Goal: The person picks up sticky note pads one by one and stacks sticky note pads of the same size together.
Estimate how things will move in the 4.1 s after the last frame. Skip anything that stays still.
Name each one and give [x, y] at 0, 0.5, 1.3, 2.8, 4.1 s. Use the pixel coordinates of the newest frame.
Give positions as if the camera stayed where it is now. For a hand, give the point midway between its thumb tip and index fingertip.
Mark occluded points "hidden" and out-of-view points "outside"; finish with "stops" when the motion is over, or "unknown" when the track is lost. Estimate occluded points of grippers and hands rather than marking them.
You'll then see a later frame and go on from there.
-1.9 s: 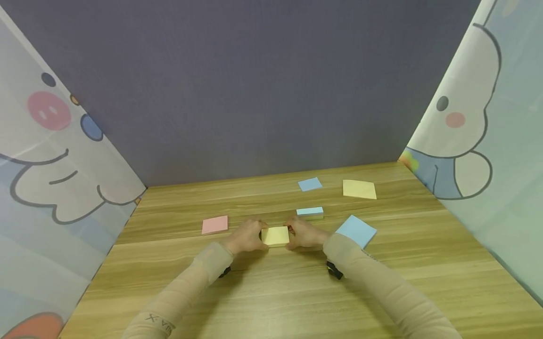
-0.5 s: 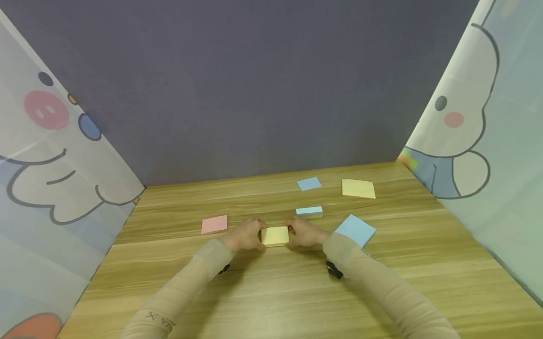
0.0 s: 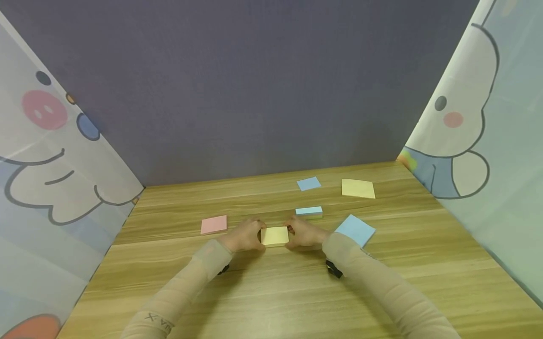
left hand: [264, 244] [264, 244] [250, 233] [205, 229] [209, 230]

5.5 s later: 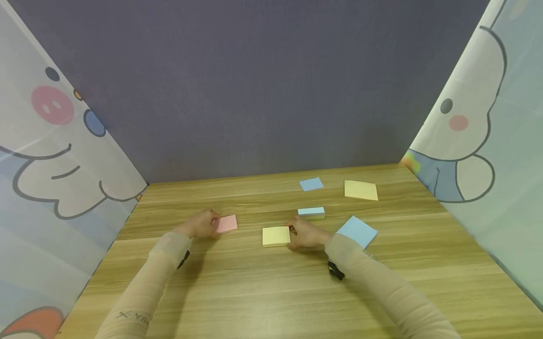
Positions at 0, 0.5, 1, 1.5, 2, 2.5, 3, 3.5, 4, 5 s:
small pink sticky note pad: [226, 224] [228, 223] [234, 221] [241, 219] [250, 219] [258, 219] [265, 221] [273, 226] [275, 229] [277, 232]
left hand: [215, 232] [217, 231] [224, 227] [231, 226] [241, 224] [249, 224] [257, 227] [264, 233] [267, 237] [270, 240]

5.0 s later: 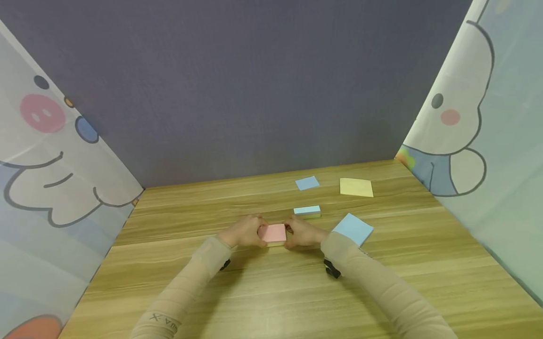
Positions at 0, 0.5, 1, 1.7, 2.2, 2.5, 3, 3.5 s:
left hand: [266, 240] [266, 241] [266, 241] [264, 244] [263, 245] [263, 245] [265, 228] [278, 195]

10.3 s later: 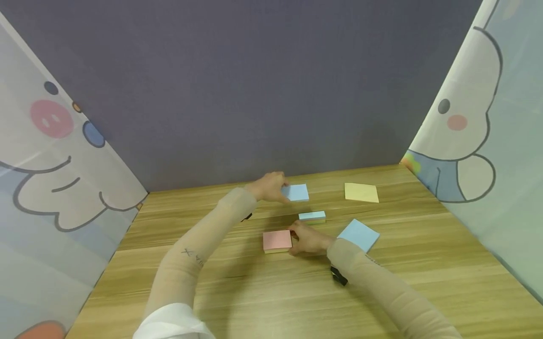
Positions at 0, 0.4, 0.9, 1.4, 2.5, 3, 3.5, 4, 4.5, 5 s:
small blue sticky note pad: [296, 193] [294, 197] [288, 202] [284, 211] [278, 226] [279, 230] [278, 235] stops
left hand: [290, 196] [288, 200] [283, 206] [278, 215] [271, 232] [272, 237] [271, 243] stops

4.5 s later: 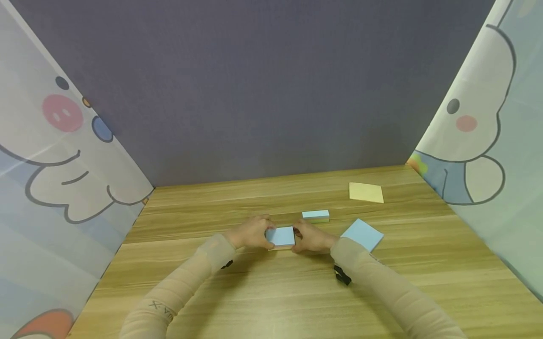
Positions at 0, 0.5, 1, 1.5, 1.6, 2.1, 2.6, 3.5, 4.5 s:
left hand: [275, 242] [275, 242] [275, 243] [276, 243] [276, 243] [274, 244] [271, 242] [304, 255] [348, 259]
right hand: [290, 245] [290, 246] [290, 243] [291, 242] [291, 242] [290, 243] [290, 242] [348, 231] [375, 234]

